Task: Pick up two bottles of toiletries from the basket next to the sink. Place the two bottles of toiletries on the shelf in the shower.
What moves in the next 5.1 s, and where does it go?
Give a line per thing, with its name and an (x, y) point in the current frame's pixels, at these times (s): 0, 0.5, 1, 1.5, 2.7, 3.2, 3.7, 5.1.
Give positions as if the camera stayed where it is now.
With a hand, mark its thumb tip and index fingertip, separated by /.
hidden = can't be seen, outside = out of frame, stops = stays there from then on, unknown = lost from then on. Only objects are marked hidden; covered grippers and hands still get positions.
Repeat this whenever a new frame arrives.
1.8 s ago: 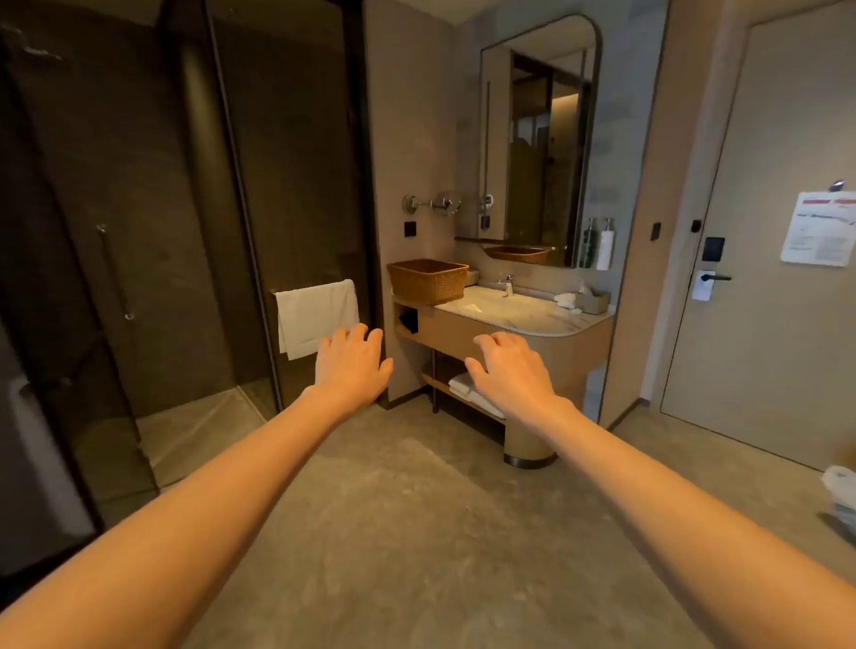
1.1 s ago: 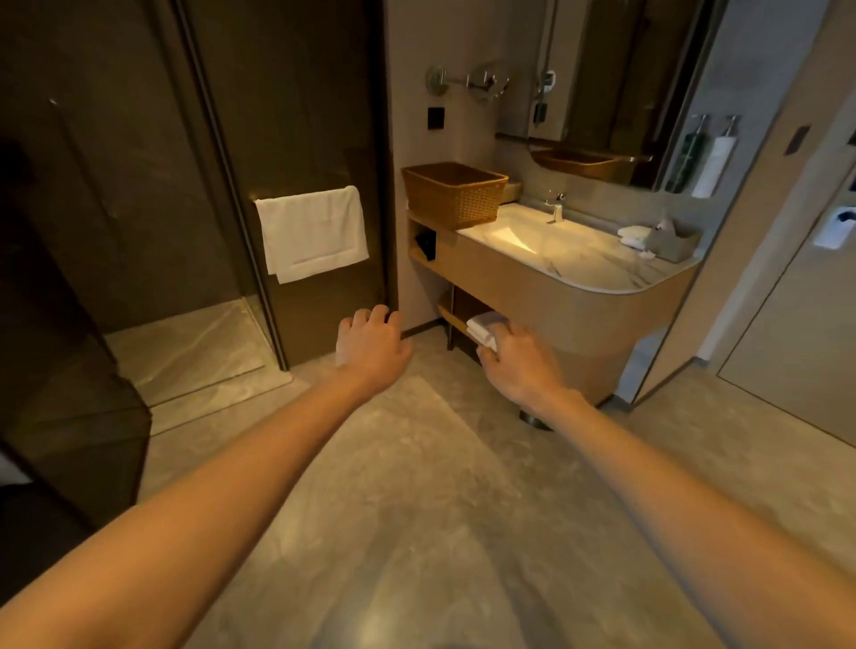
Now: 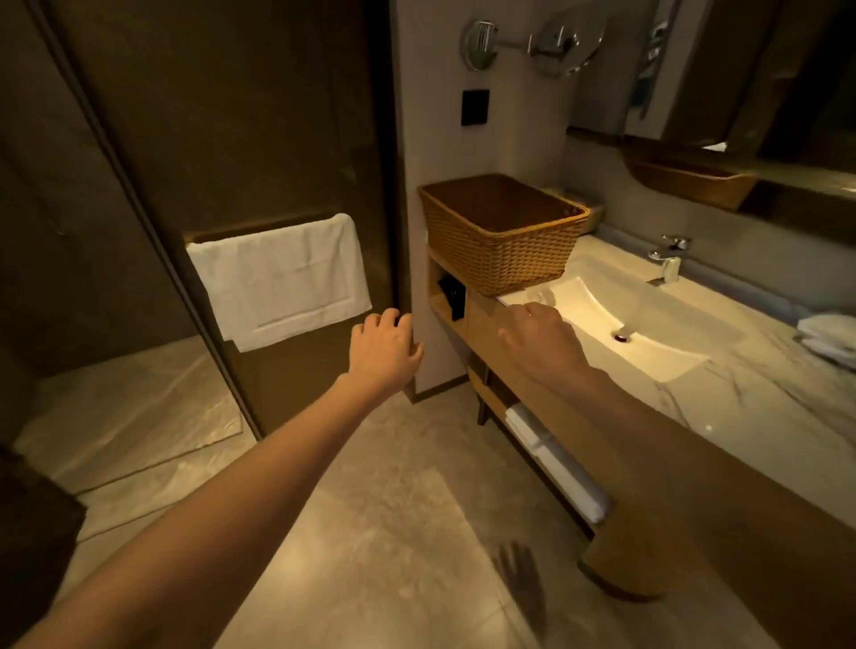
dark green pump bottle: hidden (470, 224) (470, 224) (470, 224) (471, 185) (413, 130) (261, 243) outside
dark green pump bottle: hidden (501, 238) (501, 238) (501, 238) (500, 193) (454, 107) (317, 193) outside
left hand: (423, 341)/(409, 317) (421, 253)/(411, 238) (456, 199)/(448, 191) (479, 218)/(469, 207) (481, 190)/(471, 171) (417, 137)/(392, 111) (273, 233)/(227, 215) outside
right hand: (506, 328)/(515, 321) (478, 240)/(484, 230) (491, 200)/(496, 192) (491, 212)/(493, 201) (489, 205)/(498, 200) (435, 132)/(442, 110) (299, 213)/(293, 188) outside

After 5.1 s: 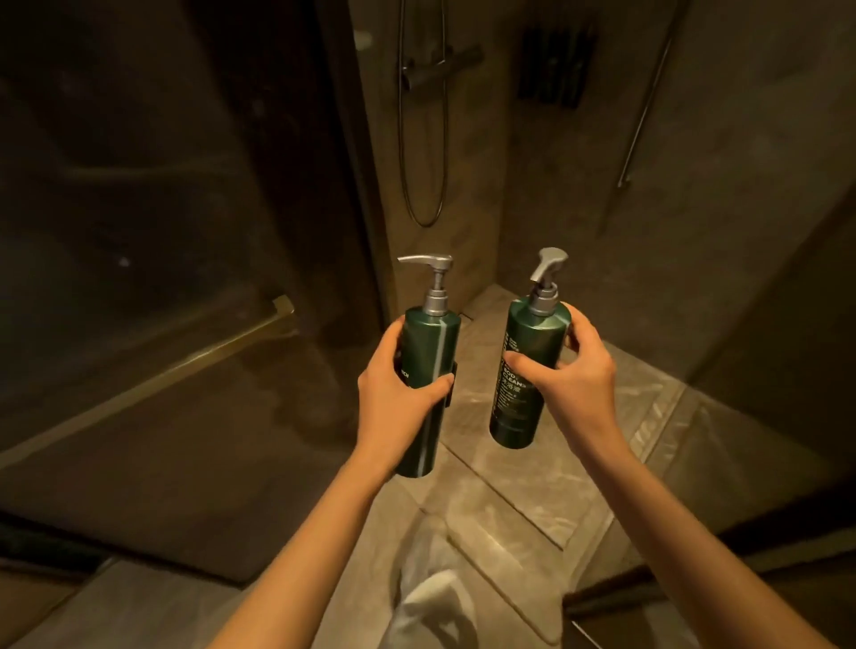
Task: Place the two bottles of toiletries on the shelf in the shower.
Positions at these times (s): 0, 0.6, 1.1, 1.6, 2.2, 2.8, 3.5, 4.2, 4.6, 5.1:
dark green pump bottle: (424, 381) (463, 154) (460, 57) outside outside outside outside outside hidden hidden
dark green pump bottle: (527, 365) (530, 147) (520, 46) outside outside outside outside outside hidden hidden
left hand: (454, 378)/(416, 311) (481, 148)/(458, 104) (479, 46)/(447, 6) outside outside outside outside (417, 121)/(394, 118) (489, 253)/(473, 260) (584, 346)/(579, 367)
right hand: (507, 354)/(542, 303) (519, 149)/(550, 115) (509, 43)/(521, 13) outside outside outside outside (415, 96)/(397, 89) (475, 214)/(456, 222) (544, 310)/(523, 318)

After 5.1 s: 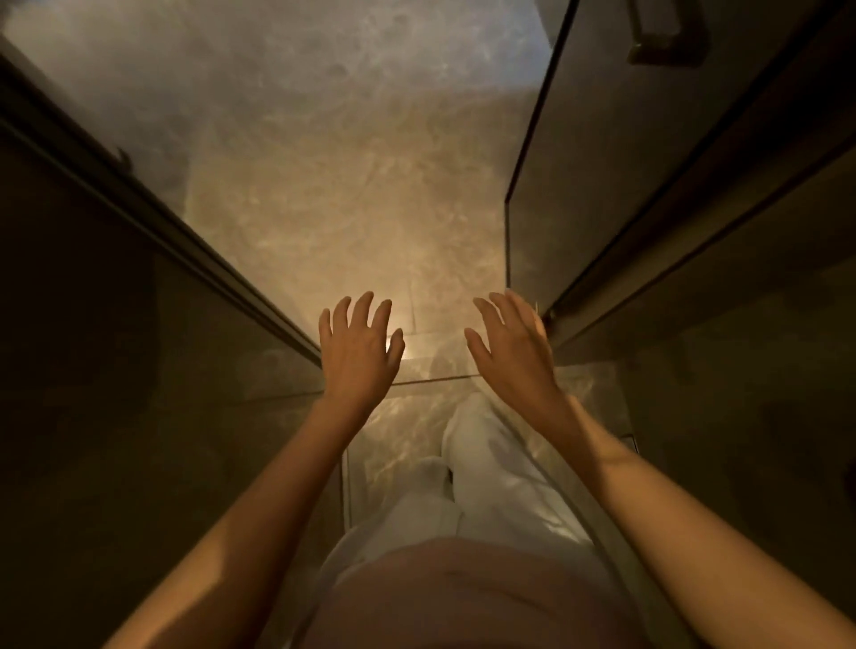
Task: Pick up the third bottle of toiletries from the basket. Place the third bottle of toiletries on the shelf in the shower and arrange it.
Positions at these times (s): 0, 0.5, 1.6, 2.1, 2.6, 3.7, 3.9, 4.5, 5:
left hand: (396, 333)/(383, 307) (345, 154)/(329, 137) outside outside outside outside outside outside outside
right hand: (470, 330)/(480, 304) (408, 125)/(411, 113) outside outside outside outside outside outside outside

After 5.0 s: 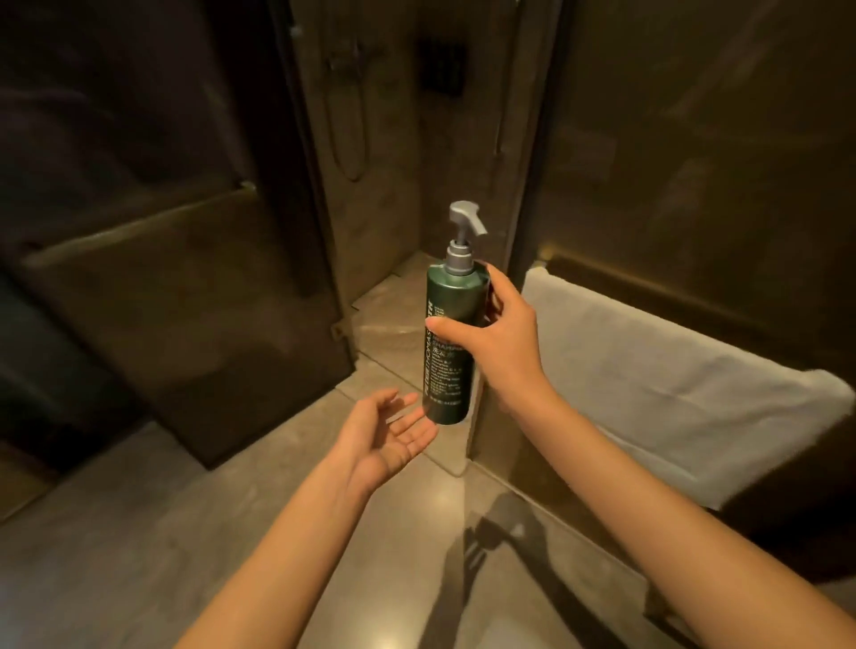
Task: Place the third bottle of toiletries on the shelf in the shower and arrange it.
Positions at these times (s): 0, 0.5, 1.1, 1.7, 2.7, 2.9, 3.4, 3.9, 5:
dark green shampoo pump bottle: (452, 335) (359, 127) (359, 76) (360, 43) outside outside outside outside outside
left hand: (401, 395)/(421, 397) (322, 192)/(338, 194) (342, 125)/(345, 122) (349, 76)/(352, 78) (276, 13)/(260, 15) (276, 20)/(255, 10) (260, 18)/outside (258, 20)/outside (247, 1)/outside
right hand: (428, 322)/(460, 266) (337, 98)/(362, 66) (342, 53)/(357, 33) (349, 22)/(357, 4) outside outside outside outside outside

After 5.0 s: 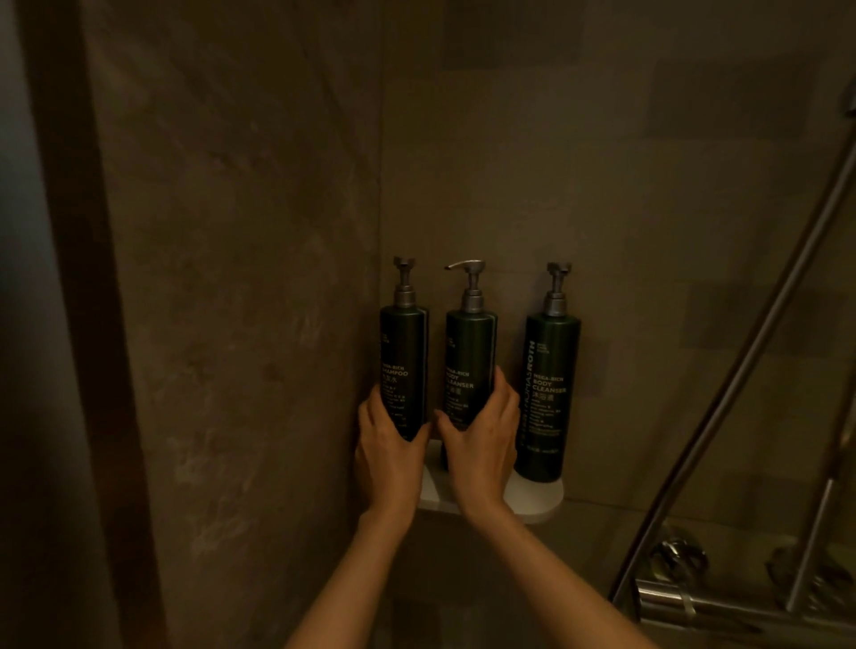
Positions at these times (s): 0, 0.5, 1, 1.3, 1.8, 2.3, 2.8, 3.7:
left hand: (433, 418)/(384, 380) (423, 419)/(385, 381) (422, 414)/(383, 378) (420, 417)/(383, 380) (421, 421)/(383, 383) (444, 432)/(418, 389) (481, 432)/(436, 385) (482, 430)/(439, 385)
right hand: (440, 409)/(499, 366) (443, 410)/(497, 370) (442, 407)/(497, 369) (443, 410)/(489, 371) (445, 410)/(489, 374) (473, 405)/(505, 371) (518, 422)/(571, 390) (508, 420)/(547, 391)

